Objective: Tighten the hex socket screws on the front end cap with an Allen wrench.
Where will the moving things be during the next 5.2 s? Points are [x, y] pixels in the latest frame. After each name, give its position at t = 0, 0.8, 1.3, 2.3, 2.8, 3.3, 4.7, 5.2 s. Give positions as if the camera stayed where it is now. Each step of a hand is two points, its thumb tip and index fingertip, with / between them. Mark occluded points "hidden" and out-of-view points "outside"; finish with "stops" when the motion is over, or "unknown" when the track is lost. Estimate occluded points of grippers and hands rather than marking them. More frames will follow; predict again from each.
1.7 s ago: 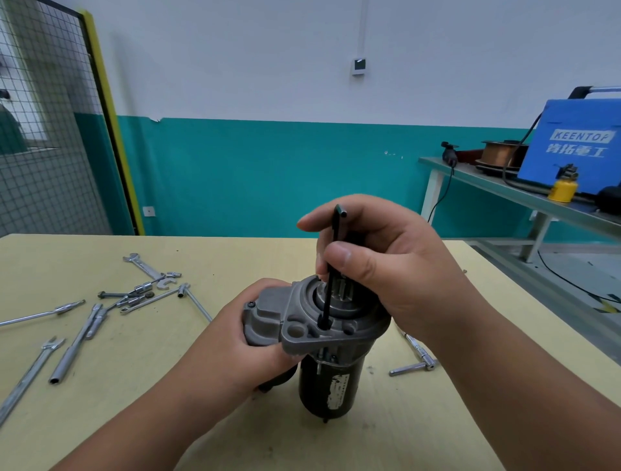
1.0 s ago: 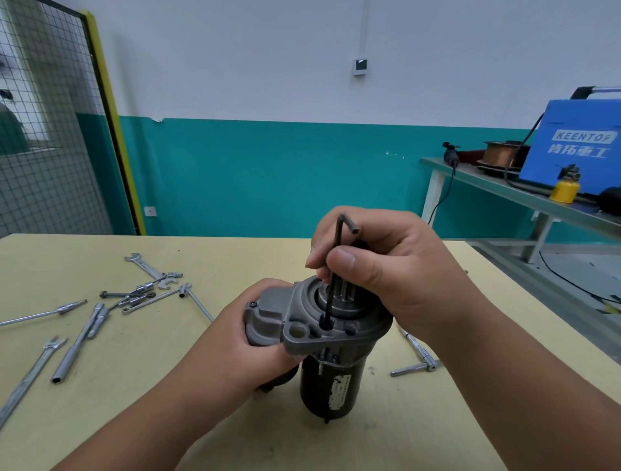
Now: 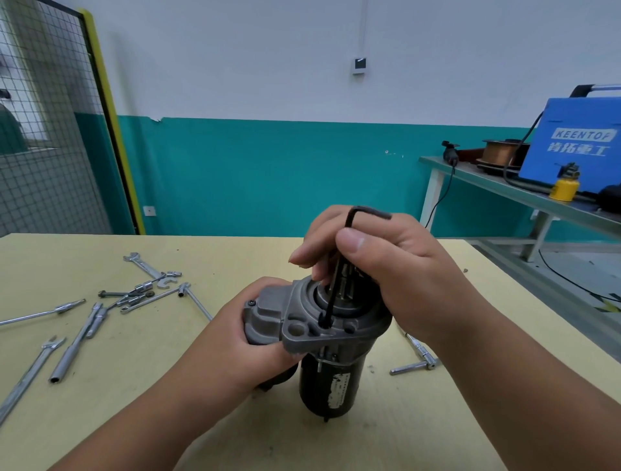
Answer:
right hand: [337, 231]/[300, 251] [322, 238]/[307, 254] [339, 231]/[300, 265] [331, 238]/[292, 255] [336, 237]/[278, 239] [330, 238]/[296, 258] [317, 242]/[294, 241] [336, 252]/[317, 255]

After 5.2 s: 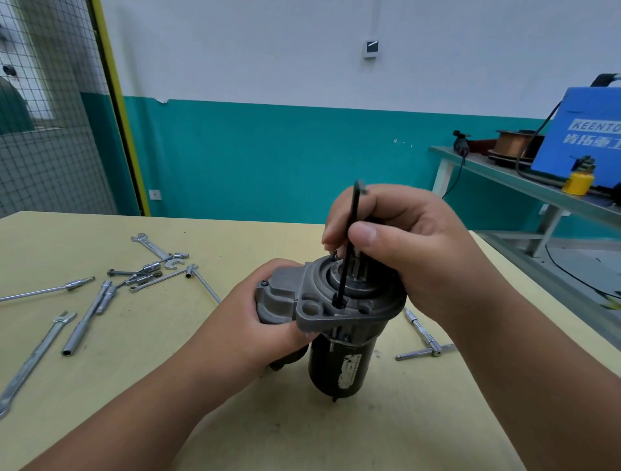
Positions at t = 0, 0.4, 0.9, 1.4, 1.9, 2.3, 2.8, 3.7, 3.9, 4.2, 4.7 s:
right hand: [353, 230]/[334, 232] [355, 214]/[316, 227] [326, 243]/[328, 234] [357, 214]/[317, 229] [356, 215]/[313, 227] [339, 220]/[328, 238] [337, 226]/[325, 237] [335, 222]/[332, 225] [349, 214]/[324, 219] [351, 210]/[318, 218] [350, 202]/[319, 217]

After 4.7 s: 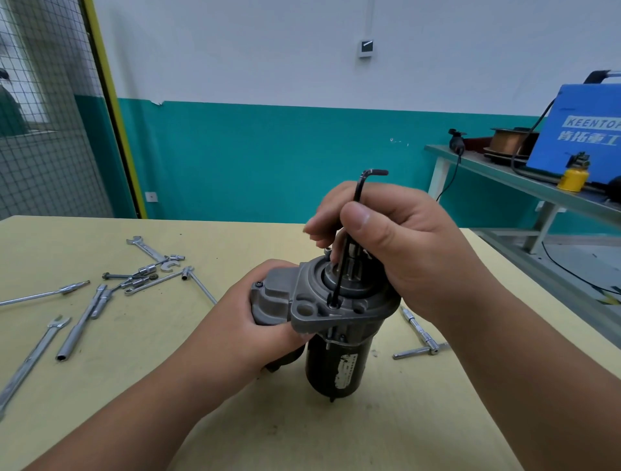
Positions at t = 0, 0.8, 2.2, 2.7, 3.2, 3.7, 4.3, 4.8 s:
black L-shaped Allen wrench: [348, 239] [353, 240] [337, 238] stops
right hand: [342, 202]/[311, 218] [350, 200]/[307, 218] [329, 224]/[314, 237] [325, 231]/[320, 239] [323, 229]/[325, 235] [329, 227]/[329, 234] [327, 224]/[331, 236] [327, 222]/[326, 231]

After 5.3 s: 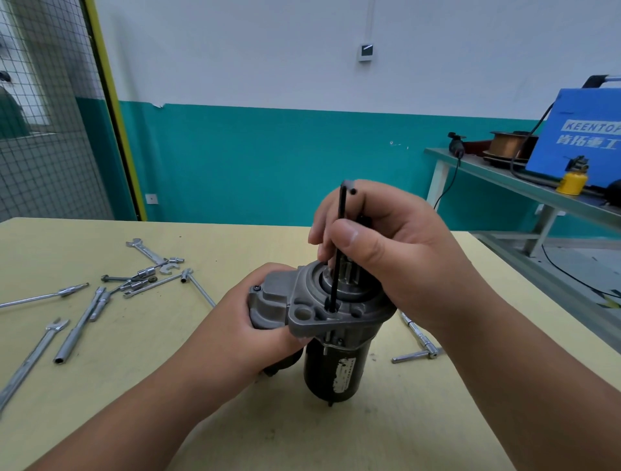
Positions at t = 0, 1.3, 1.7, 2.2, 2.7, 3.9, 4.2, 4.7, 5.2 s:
right hand: [332, 224]/[327, 238] [327, 231]/[325, 237] [337, 224]/[322, 237] [345, 222]/[320, 235] [336, 224]/[319, 236] [337, 230]/[319, 236] [337, 230]/[326, 235] [331, 234]/[320, 242] [350, 223]/[319, 239]

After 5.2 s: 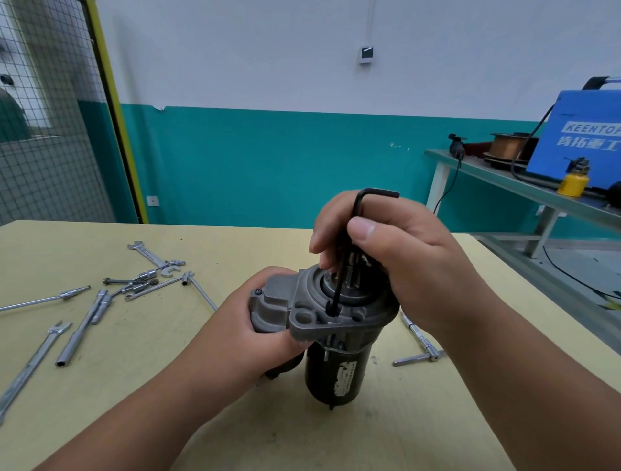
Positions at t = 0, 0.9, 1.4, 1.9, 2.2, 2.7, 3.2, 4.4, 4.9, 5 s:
black L-shaped Allen wrench: [346, 251] [341, 251] [341, 251] [339, 250] [336, 249] [331, 248] [330, 247] [346, 255] [356, 256] [350, 256]
right hand: [350, 227]/[320, 243] [336, 232]/[329, 248] [333, 229]/[325, 248] [324, 238]/[322, 241] [320, 239]/[315, 183] [316, 235]/[311, 183] [319, 237]/[310, 167] [377, 171]/[319, 207] [394, 201]/[315, 221] [377, 208]/[315, 231]

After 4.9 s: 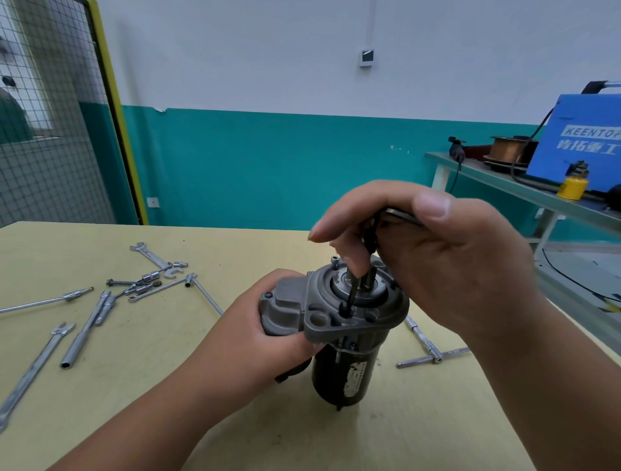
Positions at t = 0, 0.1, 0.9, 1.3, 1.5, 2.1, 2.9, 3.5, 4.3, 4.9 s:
black L-shaped Allen wrench: [364, 258] [358, 259] [362, 258] [361, 258] [367, 261] [422, 217] [416, 221] [408, 222] stops
right hand: [402, 205]/[324, 224] [385, 211]/[325, 233] [387, 204]/[356, 221] [388, 209]/[335, 208] [352, 219]/[323, 239] [431, 139]/[408, 204] [411, 155]/[405, 211] [409, 207]/[390, 217] [406, 217]/[398, 221] [407, 218]/[400, 224]

